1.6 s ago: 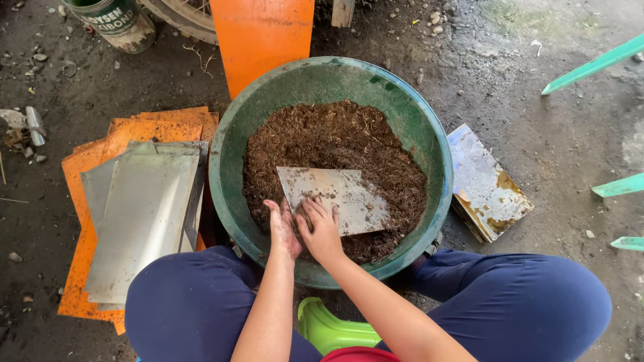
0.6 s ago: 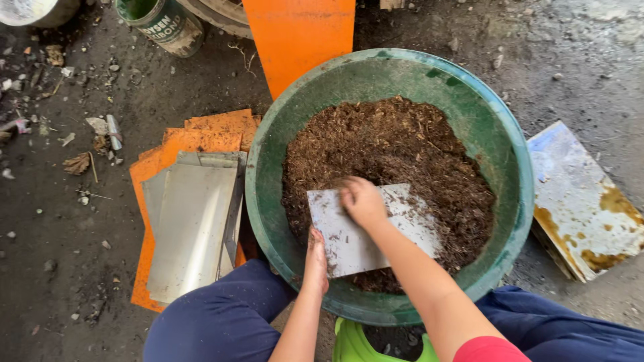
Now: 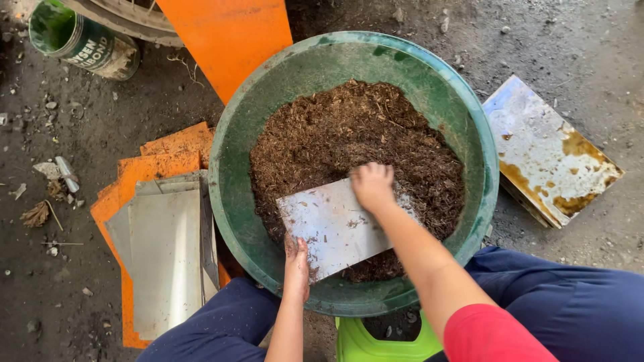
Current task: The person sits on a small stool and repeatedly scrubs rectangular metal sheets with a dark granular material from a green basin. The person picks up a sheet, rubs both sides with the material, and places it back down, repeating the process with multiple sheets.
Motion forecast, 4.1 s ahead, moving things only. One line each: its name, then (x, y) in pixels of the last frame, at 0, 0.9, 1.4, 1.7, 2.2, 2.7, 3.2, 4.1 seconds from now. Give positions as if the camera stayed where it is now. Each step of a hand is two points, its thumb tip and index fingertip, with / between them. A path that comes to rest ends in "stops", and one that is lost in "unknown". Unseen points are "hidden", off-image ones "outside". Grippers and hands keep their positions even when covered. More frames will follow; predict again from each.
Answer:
gray rectangular metal sheet: (342, 227) (304, 207) (297, 195) (295, 193) (271, 191) (278, 166) (287, 188) (267, 166)
left hand: (300, 237)/(294, 233) (281, 266)/(276, 245) (285, 235)/(278, 220) (282, 239)/(275, 223) (238, 254)/(229, 235) (275, 239)/(261, 220) (297, 218)/(287, 207) (265, 215)/(253, 202)
right hand: (354, 176)/(359, 171) (385, 134)/(390, 125) (338, 182)/(341, 177) (319, 201)/(323, 186) (409, 149)/(402, 151) (384, 194)/(385, 186) (380, 205)/(382, 198) (375, 239)/(374, 231)

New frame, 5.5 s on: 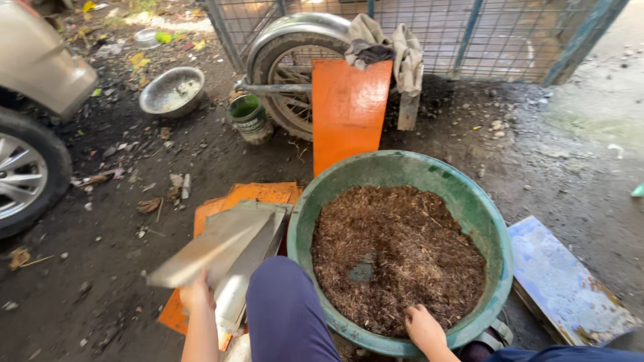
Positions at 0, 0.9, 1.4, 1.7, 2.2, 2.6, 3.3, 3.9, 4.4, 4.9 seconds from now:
gray rectangular metal sheet: (211, 251) hidden hidden (224, 247) stops
metal sheet with brown grease stains: (565, 284) (565, 284) (550, 287) (553, 289) (617, 252) (506, 199) (337, 205) (327, 192) (350, 216) (375, 266)
left hand: (203, 261)/(190, 264) (314, 253)/(316, 228) (293, 255)/(296, 236) (302, 255)/(306, 234) (337, 250)/(341, 226) (360, 213)/(355, 203) (308, 203)/(305, 203) (296, 200)/(294, 201) (327, 214)/(324, 214) (345, 260)/(340, 262)
right hand: (405, 316)/(406, 312) (537, 278)/(545, 275) (577, 355)/outside (593, 350)/(585, 357) outside (591, 258)/(575, 252) (408, 255)/(416, 252) (392, 313)/(394, 283) (404, 275)/(418, 252) (356, 257)/(379, 248)

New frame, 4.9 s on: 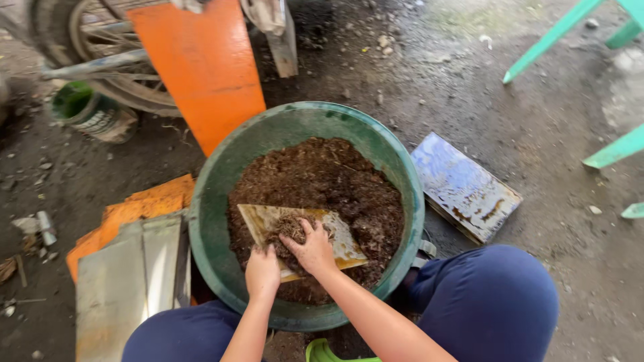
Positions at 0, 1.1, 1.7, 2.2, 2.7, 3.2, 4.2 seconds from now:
metal sheet with brown grease stains: (302, 239) (294, 231) (296, 238) (300, 238) (314, 237) (322, 230) (326, 240)
left hand: (271, 244)/(268, 246) (279, 238)/(271, 238) (284, 245)/(268, 243) (282, 245)/(270, 240) (300, 268)/(290, 249) (310, 266)/(307, 249) (313, 277)/(305, 252)
right hand: (280, 238)/(302, 216) (322, 239)/(341, 223) (328, 234)/(339, 227) (299, 238)/(303, 224) (280, 220)/(292, 196) (274, 220)/(284, 196) (346, 190)/(349, 184)

